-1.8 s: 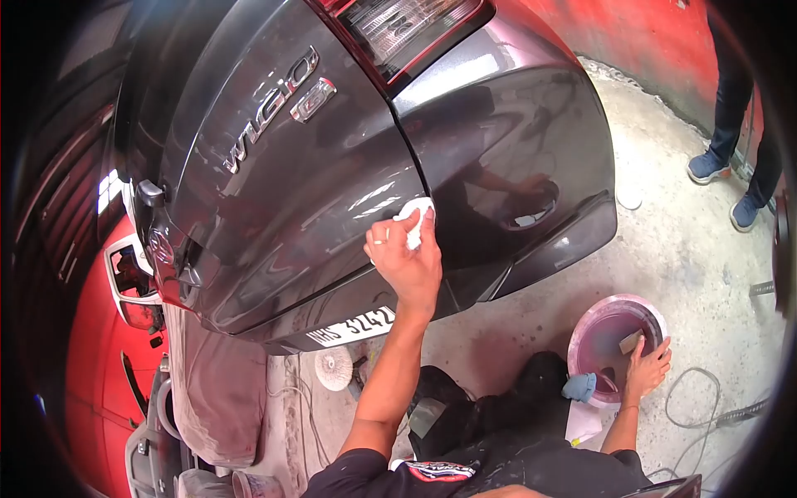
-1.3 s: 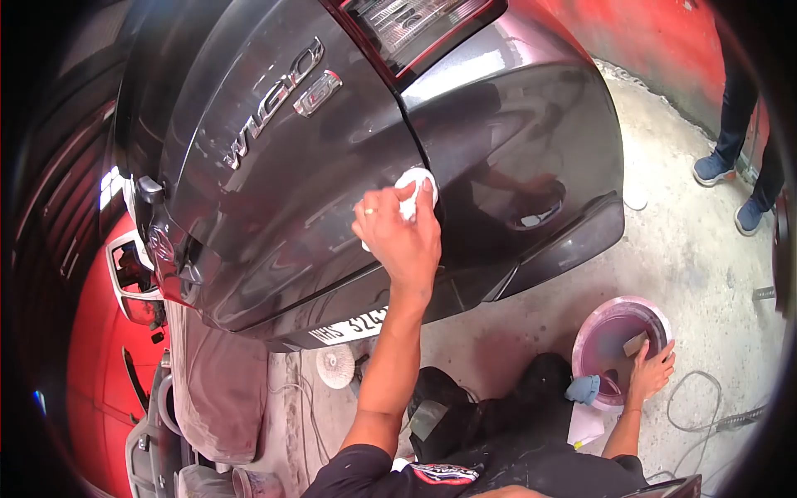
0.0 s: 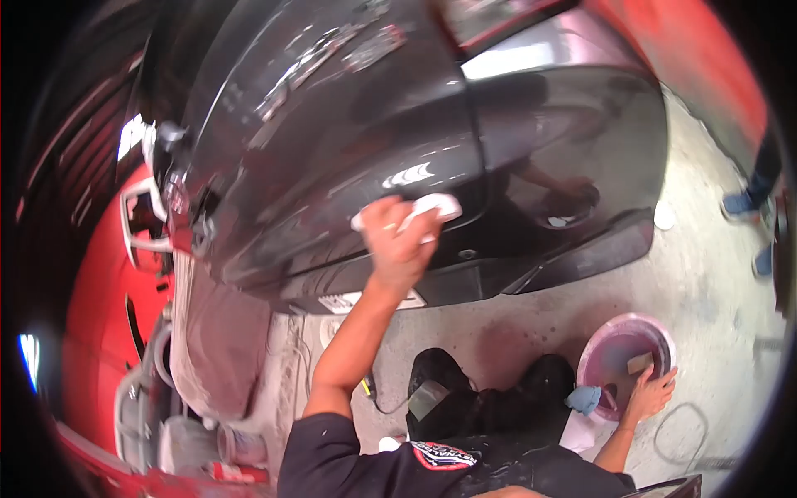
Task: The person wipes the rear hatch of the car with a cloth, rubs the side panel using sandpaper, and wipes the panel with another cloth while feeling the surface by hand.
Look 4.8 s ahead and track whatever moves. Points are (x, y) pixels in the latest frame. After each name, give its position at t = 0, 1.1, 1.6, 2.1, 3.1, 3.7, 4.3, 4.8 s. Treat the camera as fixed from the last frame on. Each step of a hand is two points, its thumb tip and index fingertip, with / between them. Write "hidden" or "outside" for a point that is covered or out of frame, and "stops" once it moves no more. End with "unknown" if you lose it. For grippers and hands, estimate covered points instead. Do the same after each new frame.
white cloth: (423, 213) (396, 343) (391, 353) (386, 382) (446, 378) (430, 379) (272, 235) (314, 219)
left hand: (430, 223)/(430, 214) (375, 322)/(386, 314) (378, 363)/(376, 342) (393, 370)/(418, 368) (415, 382)/(409, 370) (389, 375)/(429, 365) (422, 379)/(410, 365) (414, 371)/(413, 364)
right hand: (655, 367)/(678, 367) (400, 379)/(404, 338) (403, 345)/(400, 332) (391, 367)/(378, 351) (443, 377)/(448, 368) (437, 382)/(436, 372) (287, 265)/(273, 245) (335, 248)/(314, 232)

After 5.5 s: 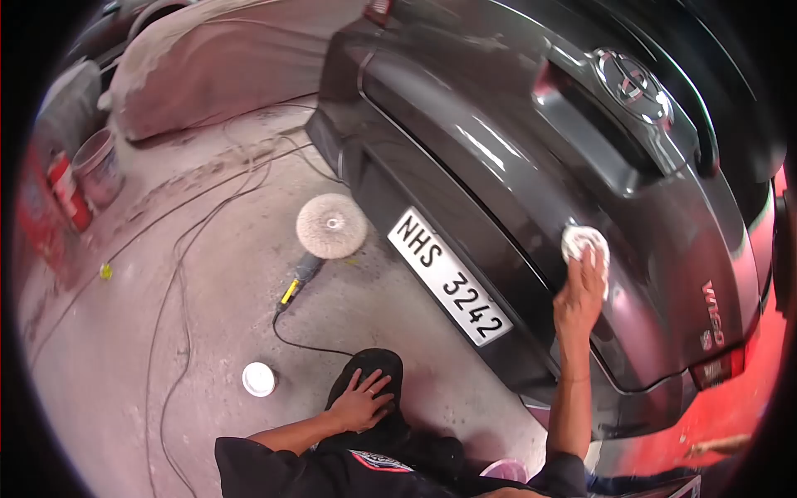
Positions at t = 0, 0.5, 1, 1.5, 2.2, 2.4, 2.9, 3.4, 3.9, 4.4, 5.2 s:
white cloth: (585, 253) (563, 264) (463, 172) (363, 88) (363, 147) (357, 143) (345, 97) (411, 190) (492, 274) (431, 207) (362, 57)
gray-green sandpaper sheet: (406, 414) (406, 414) hidden hidden hidden hidden hidden hidden hidden (198, 383) (80, 214)
left hand: (386, 415)/(391, 397) (386, 437)/(381, 426) (322, 482)/(309, 474) (298, 456)/(292, 458) (312, 412)/(307, 419) (311, 412)/(308, 420) (298, 412)/(294, 419) (298, 419)/(293, 424) (303, 424)/(297, 430) (195, 380)/(203, 388) (83, 220)/(84, 230)
right hand: (579, 282)/(576, 259) (564, 291)/(558, 278) (470, 195)/(458, 180) (370, 101)/(363, 98) (367, 161)/(360, 151) (364, 159)/(358, 149) (360, 115)/(350, 109) (429, 197)/(415, 194) (499, 276)/(486, 270) (432, 215)/(423, 211) (353, 64)/(359, 60)

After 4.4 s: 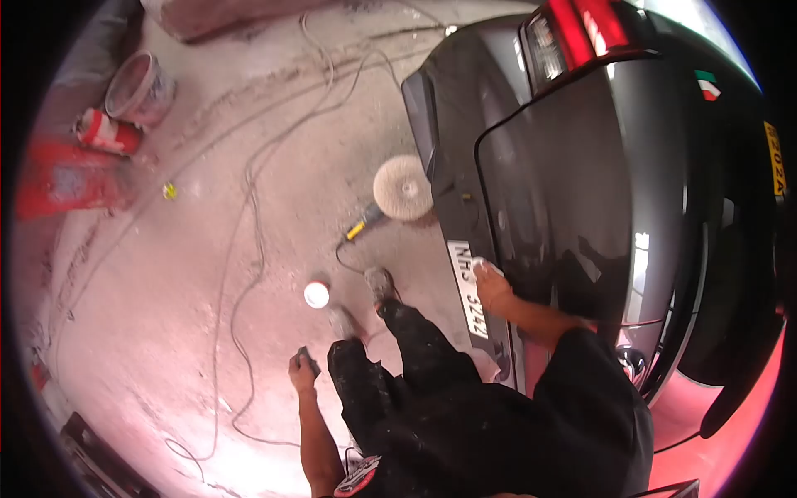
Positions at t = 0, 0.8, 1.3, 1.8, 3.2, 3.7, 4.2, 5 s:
white cloth: (483, 269) (493, 103) (487, 76) (491, 49) (492, 26) (500, 31) (421, 69) (383, 49)
gray-green sandpaper sheet: (309, 362) (161, 237) (261, 82) (329, 42) (362, 49) (362, 61) (358, 57) (385, 30)
left hand: (304, 355)/(305, 353) (158, 223)/(160, 226) (262, 65)/(269, 65) (338, 34)/(338, 40) (365, 39)/(355, 45) (367, 51)/(356, 59) (361, 44)/(357, 51) (394, 16)/(406, 22)
right hand: (479, 280)/(477, 265) (477, 119)/(488, 105) (466, 78)/(481, 70) (469, 44)/(492, 40) (480, 26)/(496, 25) (483, 29)/(495, 29) (408, 65)/(417, 65) (377, 51)/(386, 51)

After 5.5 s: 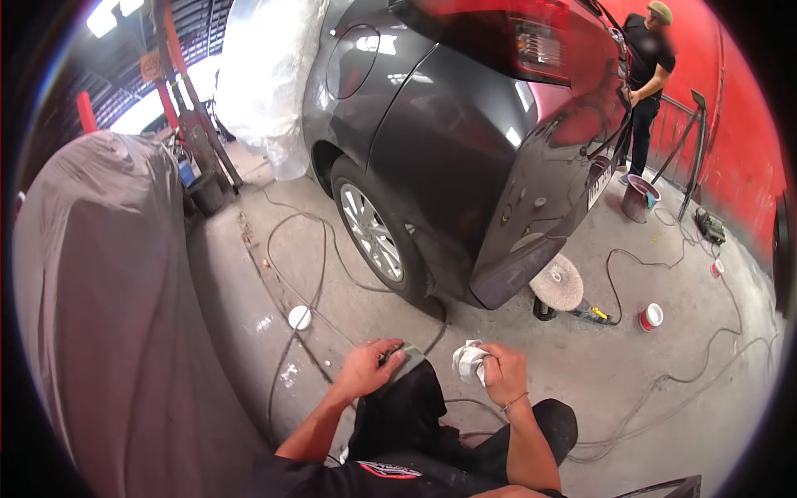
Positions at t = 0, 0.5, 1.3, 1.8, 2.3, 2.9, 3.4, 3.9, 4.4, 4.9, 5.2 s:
white cloth: (471, 362) (461, 404) (463, 383) (465, 380) (463, 379) (465, 375) (464, 372) (462, 365) (485, 373) (458, 314) (482, 326)
gray-green sandpaper sheet: (405, 362) (433, 365) (461, 349) (465, 344) (463, 344) (468, 341) (449, 340) (456, 326) (484, 337) (495, 289) (529, 286)
left hand: (402, 353)/(399, 344) (435, 355)/(435, 344) (451, 198)/(436, 167) (447, 202)/(436, 173) (443, 184)/(430, 155) (429, 158)/(402, 138) (421, 314)/(436, 319) (433, 216)/(399, 188) (362, 157)/(342, 152) (461, 334)/(460, 304) (474, 317)/(473, 302)
right hand: (489, 357)/(480, 349) (450, 378)/(455, 369) (460, 360)/(472, 373) (463, 357)/(472, 370) (461, 356)/(470, 372) (466, 353)/(474, 368) (453, 348)/(459, 362) (459, 336)/(463, 354) (487, 346)/(496, 367) (492, 293)/(468, 306) (531, 294)/(517, 295)

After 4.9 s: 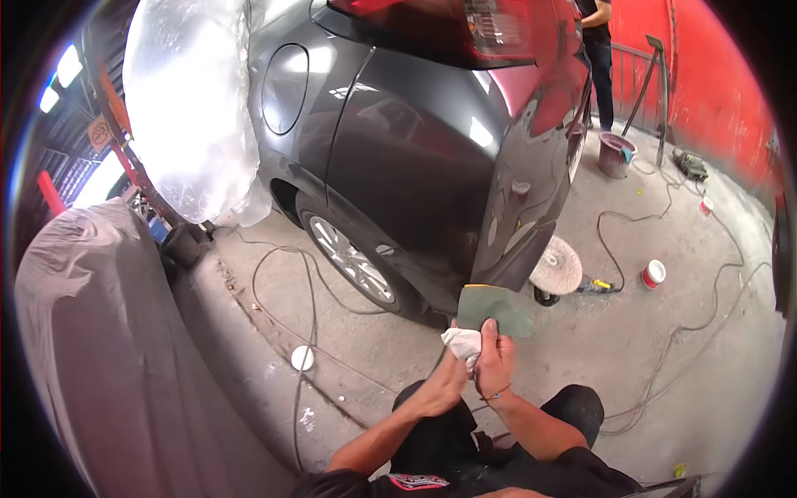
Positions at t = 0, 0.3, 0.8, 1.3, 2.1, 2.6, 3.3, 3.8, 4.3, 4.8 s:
white cloth: (462, 345) (490, 350) (470, 205) (445, 57) (464, 203) (417, 239) (349, 119) (367, 114) (447, 262) (373, 268)
gray-green sandpaper sheet: (496, 311) (531, 297) (589, 277) (593, 279) (589, 279) (572, 278) (569, 281) (496, 364) (487, 366) (503, 381)
left hand: (469, 365)/(461, 331) (479, 343)/(474, 326) (467, 220)/(476, 194) (444, 71)/(425, 34) (457, 209)/(435, 170) (418, 230)/(380, 210) (371, 131)/(336, 113) (374, 127)/(344, 104) (447, 269)/(439, 254) (370, 259)/(346, 223)
right hand: (494, 317)/(471, 335) (535, 306)/(520, 308) (589, 284)/(575, 288) (588, 285)/(575, 291) (587, 287)/(573, 296) (570, 286)/(560, 287) (561, 291)/(555, 295) (503, 372)/(499, 367) (492, 357)/(484, 360) (500, 373)/(500, 372)

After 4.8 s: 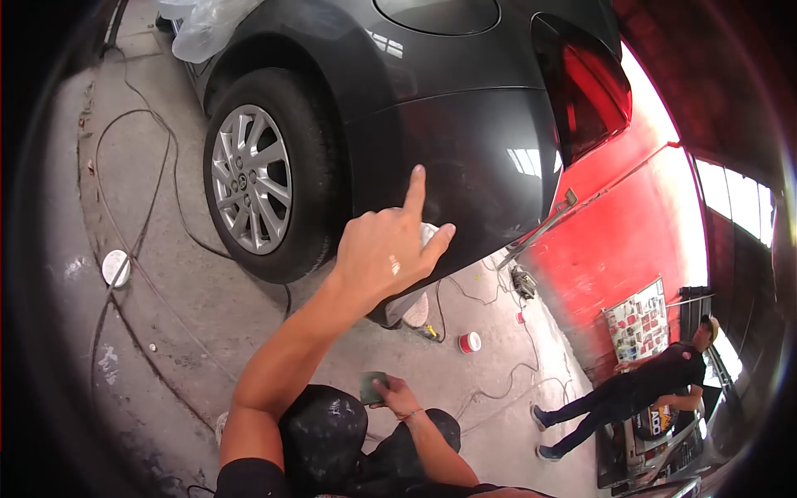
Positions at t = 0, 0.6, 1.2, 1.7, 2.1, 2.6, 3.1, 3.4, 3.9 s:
white cloth: (428, 237) (430, 325) (458, 289) (459, 294) (422, 282) (386, 159) (360, 220) (468, 262) (432, 247)
gray-green sandpaper sheet: (374, 387) (364, 404) (354, 421) hidden hidden hidden hidden hidden (357, 416)
left hand: (442, 228)/(423, 171) (452, 298)/(444, 229) (467, 295)/(452, 233) (466, 300)/(443, 239) (439, 277)/(416, 220) (372, 181)/(380, 164) (356, 238)/(360, 218) (479, 264)/(471, 181) (457, 255)/(430, 189)
right hand: (375, 379)/(369, 378) (348, 404)/(341, 398) (351, 416)/(346, 412) (348, 417)/(337, 415) (348, 424)/(347, 421) (351, 417)/(342, 413) stops

